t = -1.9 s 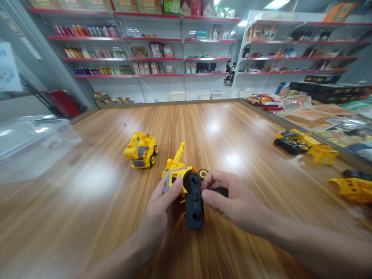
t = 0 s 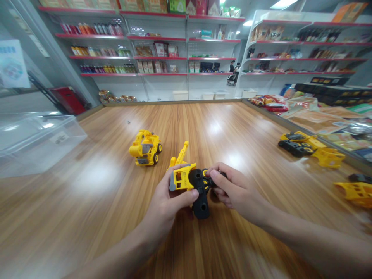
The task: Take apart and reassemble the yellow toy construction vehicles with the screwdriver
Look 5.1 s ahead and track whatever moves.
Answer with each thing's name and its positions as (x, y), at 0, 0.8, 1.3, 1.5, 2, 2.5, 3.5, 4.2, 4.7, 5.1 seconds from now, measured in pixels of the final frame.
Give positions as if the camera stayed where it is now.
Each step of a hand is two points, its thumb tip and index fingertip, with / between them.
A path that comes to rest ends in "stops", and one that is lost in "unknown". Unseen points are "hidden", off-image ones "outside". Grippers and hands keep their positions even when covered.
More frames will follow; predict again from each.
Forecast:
yellow toy truck cab: (183, 178) (182, 179) (181, 179) (185, 181) (185, 182) (186, 183) (186, 183) (179, 177) (178, 172) (180, 173)
black toy truck chassis: (199, 194) (198, 197) (197, 195) (201, 199) (201, 201) (201, 202) (201, 203) (196, 193) (191, 190) (198, 191)
black screwdriver: (217, 177) (217, 184) (216, 191) (219, 194) (220, 194) (221, 194) (222, 192) (224, 192) (222, 187) (224, 191)
left hand: (200, 188)/(191, 170) (198, 190)/(193, 174) (198, 187)/(193, 175) (202, 191)/(196, 173) (203, 193)/(197, 174) (204, 194)/(197, 174) (204, 195)/(198, 175) (196, 186)/(191, 178) (188, 180)/(192, 181) (194, 182)/(197, 179)
right hand: (211, 171)/(211, 182) (211, 181)/(209, 186) (206, 190)/(211, 201) (208, 196)/(220, 206) (210, 195)/(215, 205) (209, 193)/(217, 207) (210, 192)/(216, 208) (213, 194)/(216, 199) (213, 187)/(207, 188) (200, 227)/(200, 161)

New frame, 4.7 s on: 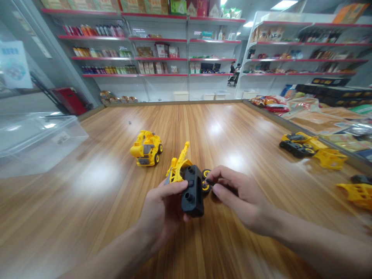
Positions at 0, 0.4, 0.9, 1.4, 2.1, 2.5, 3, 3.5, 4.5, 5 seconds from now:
yellow toy truck cab: (179, 172) (181, 173) (179, 173) (184, 175) (186, 177) (186, 177) (186, 175) (189, 179) (191, 182) (192, 182)
black toy truck chassis: (192, 191) (199, 191) (205, 175) (212, 167) (216, 168) (216, 169) (221, 157) (219, 161) (216, 163) (215, 163)
black screwdriver: (223, 188) (226, 192) (230, 186) (237, 179) (240, 180) (240, 180) (238, 171) hidden hidden hidden
left hand: (190, 181)/(193, 181) (195, 182)/(199, 179) (196, 179)/(199, 171) (197, 179)/(201, 175) (191, 177)/(196, 174) (192, 177)/(197, 173) (193, 177)/(193, 168) (198, 182)/(197, 178) stops
right hand: (214, 187)/(208, 189) (202, 228)/(201, 161) (211, 190)/(204, 178) (225, 159)/(232, 175) (226, 160)/(231, 169) (226, 161)/(229, 170) (227, 152)/(224, 159) (222, 153)/(227, 165) (219, 164)/(217, 162) (219, 164)/(218, 162)

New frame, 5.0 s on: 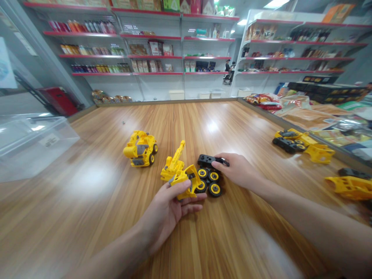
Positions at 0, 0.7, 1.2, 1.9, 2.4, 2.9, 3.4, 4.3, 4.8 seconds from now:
yellow toy truck cab: (187, 181) (187, 182) (188, 182) (186, 182) (187, 183) (186, 182) (183, 181) (184, 194) (184, 197)
black screwdriver: hidden hidden hidden hidden hidden (225, 166) (222, 181) (218, 196) (216, 200)
left hand: (192, 182)/(194, 179) (191, 182)/(196, 180) (192, 184)/(195, 181) (194, 184)/(194, 179) (196, 186)/(196, 181) (198, 193)/(195, 184) (191, 181)/(186, 169) (188, 185)/(194, 182) (186, 187)/(194, 183)

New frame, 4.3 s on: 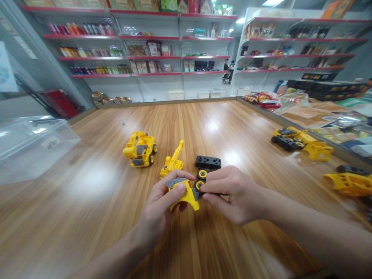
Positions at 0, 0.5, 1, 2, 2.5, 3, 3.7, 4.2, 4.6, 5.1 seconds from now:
left hand: (186, 184)/(193, 181) (185, 186)/(192, 182) (188, 187)/(194, 186) (187, 181)/(194, 184) (187, 179)/(194, 183) (188, 182)/(194, 184) (186, 180)/(193, 181) (184, 179)/(193, 180) (186, 180)/(194, 182) (183, 177)/(191, 182)
right hand: (207, 198)/(212, 205) (207, 202)/(212, 211) (206, 203)/(217, 212) (206, 204)/(209, 209) (207, 202)/(209, 206) (206, 202)/(210, 208) (208, 202)/(209, 203) (204, 197)/(205, 202) (203, 196)/(214, 207) (202, 201)/(193, 189)

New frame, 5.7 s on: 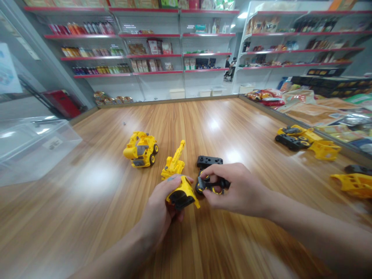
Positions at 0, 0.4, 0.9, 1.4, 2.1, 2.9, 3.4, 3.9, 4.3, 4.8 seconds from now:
yellow toy truck cab: (183, 192) (183, 192) (183, 192) (190, 187) (193, 194) (190, 199) (191, 202) (191, 204) (187, 192) (187, 193)
black screwdriver: (220, 184) (221, 176) (222, 178) (222, 187) (217, 197) (214, 202) (214, 207) (214, 209) (223, 180) (234, 161)
small gray grille piece: (201, 183) (214, 176) (210, 180) hidden hidden hidden (211, 180) stops
dark cab seat insert: (181, 199) (181, 199) (182, 198) (190, 187) (197, 195) (198, 199) (199, 205) (200, 205) (205, 181) (230, 164)
left hand: (181, 178)/(191, 181) (180, 177)/(191, 182) (181, 177)/(191, 181) (182, 178)/(194, 176) (188, 181)/(204, 194) (190, 179)/(200, 199) (192, 179)/(200, 197) (192, 180)/(205, 201) (184, 176)/(192, 184) (185, 176)/(191, 185)
right hand: (208, 191)/(202, 182) (218, 179)/(214, 175) (220, 179)/(212, 177) (213, 189)/(201, 180) (211, 197)/(201, 190) (210, 200)/(201, 193) (211, 205)/(202, 198) (206, 209)/(202, 199) (216, 184)/(211, 175) (235, 162)/(240, 163)

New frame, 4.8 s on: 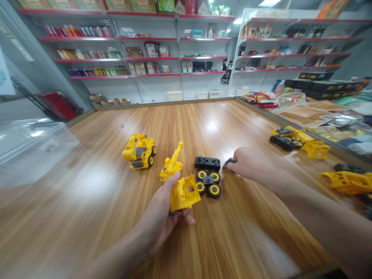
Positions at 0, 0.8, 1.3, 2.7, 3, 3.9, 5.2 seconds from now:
yellow toy truck cab: (185, 193) (184, 193) (184, 193) (185, 193) (186, 194) (182, 172) (188, 175)
black screwdriver: (231, 161) (231, 159) (234, 162) (220, 172) (219, 172) (216, 183) (217, 188)
dark cab seat insert: (227, 164) (231, 163) (233, 173) (207, 180) (207, 177) hidden (208, 172)
left hand: (183, 176)/(189, 185) (182, 176)/(189, 186) (182, 176)/(188, 186) (180, 176)/(185, 188) (181, 176)/(187, 189) (172, 168)/(186, 163) (180, 174)/(194, 171)
right hand: (232, 162)/(236, 163) (231, 162)/(233, 163) (233, 167)/(231, 166) (215, 184)/(212, 180) (213, 182)/(215, 180) (204, 186)/(206, 193) (203, 189)/(210, 203)

